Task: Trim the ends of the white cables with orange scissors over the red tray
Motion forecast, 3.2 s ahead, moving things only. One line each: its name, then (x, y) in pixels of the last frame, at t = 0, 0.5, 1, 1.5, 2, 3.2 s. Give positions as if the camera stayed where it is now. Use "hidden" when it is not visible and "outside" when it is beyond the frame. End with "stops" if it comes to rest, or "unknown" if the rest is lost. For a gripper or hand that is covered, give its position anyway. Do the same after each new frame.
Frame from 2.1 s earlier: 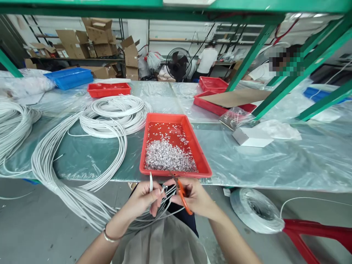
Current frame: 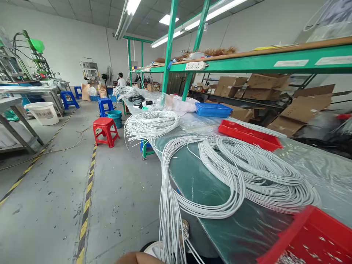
bundle of white cables: hidden hidden (188, 211) (200, 211) (205, 213) (202, 209)

